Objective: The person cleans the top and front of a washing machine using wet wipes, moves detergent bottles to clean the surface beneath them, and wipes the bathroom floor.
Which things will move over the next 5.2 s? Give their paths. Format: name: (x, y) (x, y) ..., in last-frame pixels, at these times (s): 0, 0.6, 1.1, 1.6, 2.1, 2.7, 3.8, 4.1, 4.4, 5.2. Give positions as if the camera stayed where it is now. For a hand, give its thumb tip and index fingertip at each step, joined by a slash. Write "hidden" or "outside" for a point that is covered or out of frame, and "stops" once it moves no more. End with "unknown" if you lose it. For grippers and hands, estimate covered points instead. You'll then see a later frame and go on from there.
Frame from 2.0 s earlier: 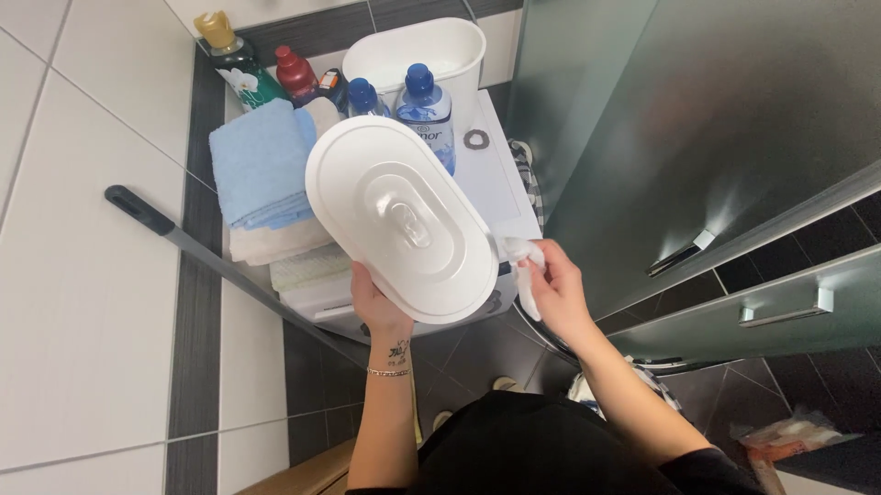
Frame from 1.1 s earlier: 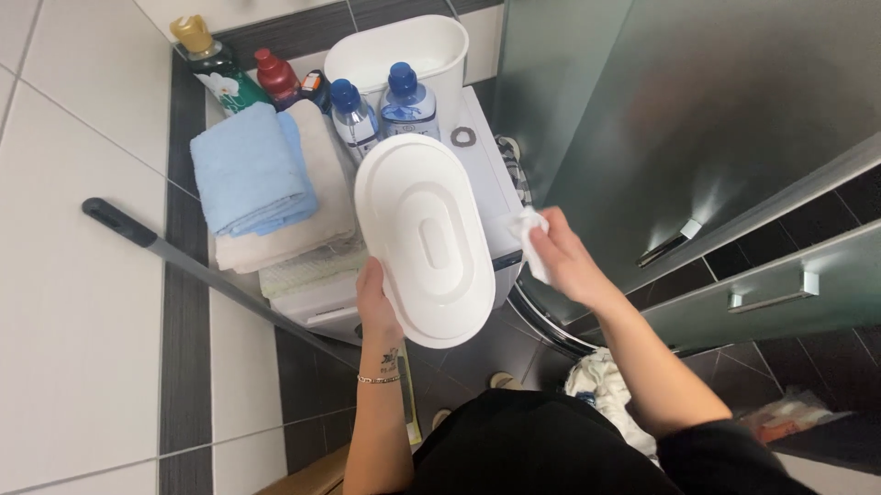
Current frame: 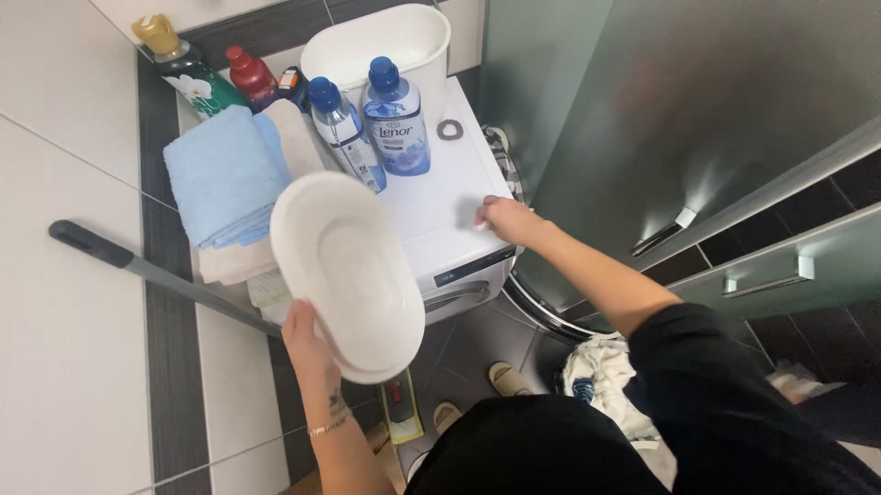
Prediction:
white oval lid: (348, 275) (411, 297) (559, 349) (573, 385) (579, 395) (640, 384) (674, 382) (649, 381) (655, 390) (655, 390)
black garment: (656, 395) (656, 395) (656, 395) (656, 395) (655, 388) (702, 391) (695, 396) (676, 394) (692, 389) (689, 389)
left hand: (306, 282)/(305, 278) (370, 295)/(386, 287) (540, 324)/(530, 347) (564, 363)/(555, 374) (573, 378)/(564, 382) (638, 372)/(623, 373) (664, 374)/(648, 391) (639, 373)/(628, 387) (649, 377)/(633, 390) (644, 375)/(636, 391)
right hand: (491, 226)/(482, 224) (503, 309)/(501, 301) (592, 471)/(596, 466) (638, 435)/(640, 433) (667, 415)/(678, 415) (689, 424)/(693, 428) (666, 397)/(661, 396) (658, 395)/(651, 396) (676, 382)/(676, 378) (685, 385)/(680, 378)

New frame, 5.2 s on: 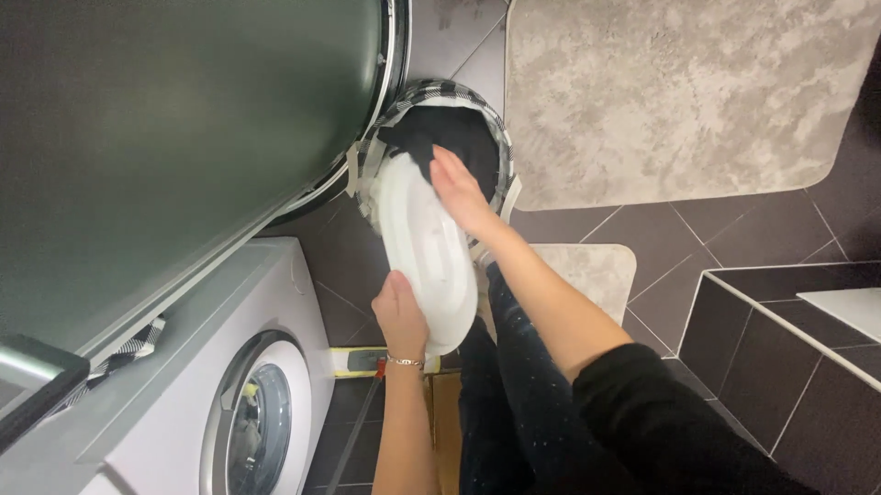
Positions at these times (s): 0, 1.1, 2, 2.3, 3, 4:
white oval lid: (427, 252) (430, 193) (434, 217) (438, 236) (415, 203) (413, 216)
black garment: (452, 142) (490, 156) (496, 151) (482, 149) (478, 164) (465, 173)
left hand: (393, 277)/(418, 288) (385, 232)/(412, 251) (379, 226)/(395, 235) (395, 221)/(397, 232) (382, 225)/(403, 221) (397, 221)/(399, 219)
right hand: (440, 165)/(431, 149) (474, 201)/(484, 184) (502, 210)/(503, 203) (449, 210)/(443, 212) (456, 247)/(467, 249) (434, 263)/(429, 260)

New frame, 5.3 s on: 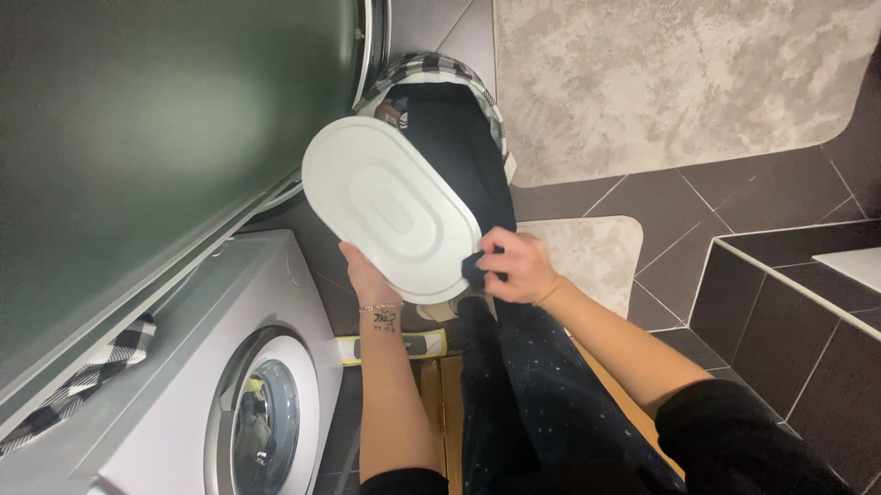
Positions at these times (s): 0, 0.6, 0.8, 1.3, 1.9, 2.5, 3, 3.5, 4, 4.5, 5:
white oval lid: (391, 209) (418, 240) (423, 239) (394, 212) (416, 231) (398, 220) (380, 201) (406, 207) (430, 220) (391, 214) (375, 263)
black garment: (457, 154) (448, 127) (450, 135) (451, 149) (443, 126) (448, 139) (460, 147) (457, 133) (451, 123) (442, 149) (432, 147)
left hand: (345, 234)/(374, 226) (359, 246)/(386, 251) (369, 244)/(391, 248) (362, 241)/(374, 240) (361, 253)/(380, 252) (348, 243)/(375, 242) (335, 237)/(365, 235) (356, 238)/(387, 235) (383, 231)/(397, 231) (361, 219)/(371, 219) (308, 302)/(338, 276)
right hand: (483, 272)/(488, 272) (462, 178)/(465, 170) (439, 201)/(441, 192) (414, 260)/(420, 260) (468, 168)/(475, 165) (465, 224)/(444, 213) (527, 233)/(515, 227) (472, 200)/(474, 186) (429, 189)/(412, 178) (471, 271)/(450, 284) (471, 184)/(448, 180)

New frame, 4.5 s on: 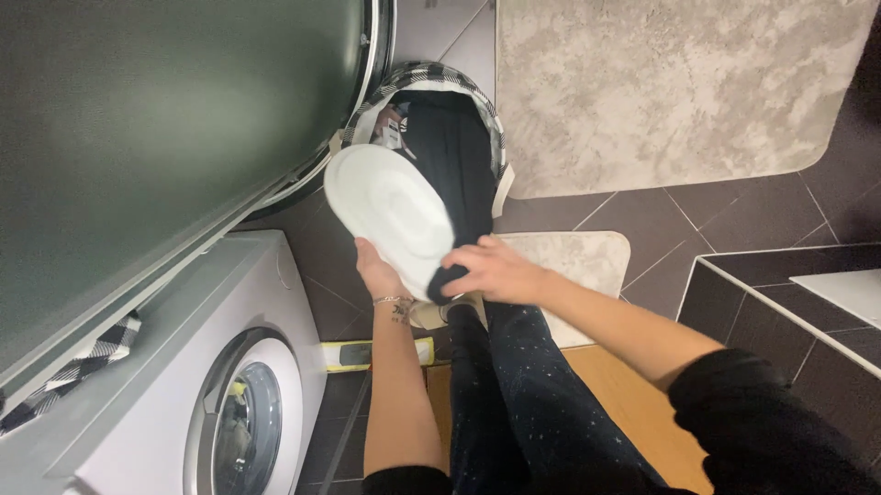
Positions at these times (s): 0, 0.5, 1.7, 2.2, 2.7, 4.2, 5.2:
white oval lid: (391, 220) (375, 265) outside outside outside stops
black garment: (450, 158) (437, 156) outside hidden hidden hidden hidden
left hand: (363, 223)/(371, 224) (305, 305)/(336, 280) outside outside outside outside outside
right hand: (468, 280)/(447, 292) (470, 194)/(448, 190) outside outside outside outside outside

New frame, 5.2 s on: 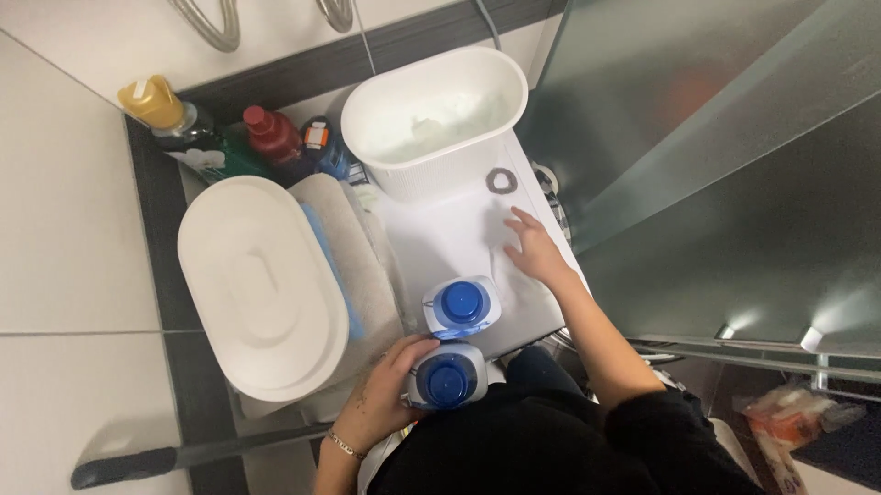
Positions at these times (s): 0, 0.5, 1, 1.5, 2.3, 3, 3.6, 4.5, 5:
gray hair tie: (501, 180) (509, 180) (467, 234) (437, 251) (244, 118) (257, 124) stops
white oval container: (434, 121) (434, 121) (434, 121) (434, 121) (434, 121) (434, 121) (434, 121) (444, 138) (441, 162)
left hand: (436, 409)/(437, 343) (381, 367)/(415, 345) (482, 255)/(441, 206) (423, 238)/(427, 235) (399, 392)/(389, 374) (369, 353)/(363, 333) (402, 163)/(351, 159) (405, 187)/(395, 185) (397, 222)/(391, 218)
right hand: (507, 248)/(506, 221) (504, 203)/(500, 195) (473, 237)/(465, 213) (439, 262)/(432, 241) (251, 149)/(245, 122) (347, 117)/(326, 104) (550, 239)/(538, 235) (534, 187)/(538, 170) (519, 156)/(525, 154)

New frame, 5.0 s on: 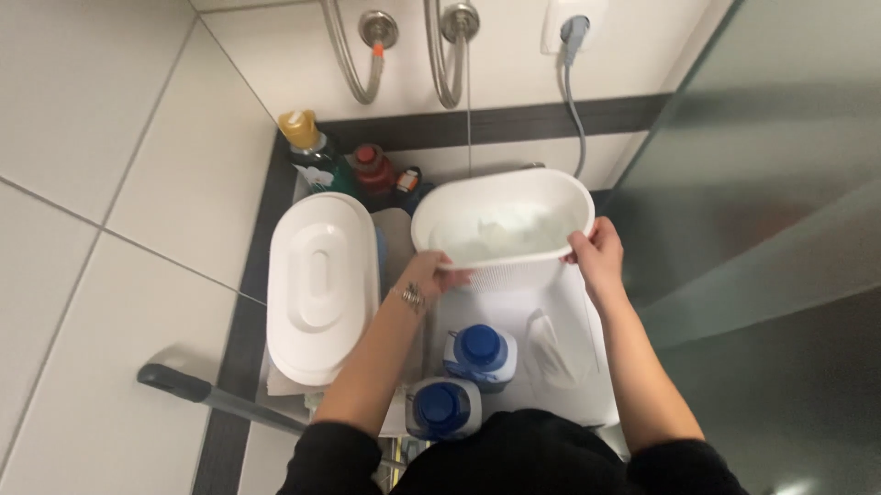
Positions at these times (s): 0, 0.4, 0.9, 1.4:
white oval container: (502, 227) (502, 218) (299, 261) (245, 270)
left hand: (450, 267)/(446, 263) (420, 296)/(421, 270) (226, 411)/(254, 364) (218, 389)/(239, 364)
right hand: (574, 240)/(580, 239) (598, 239)/(622, 248) (439, 215)/(452, 199) (338, 182)/(369, 187)

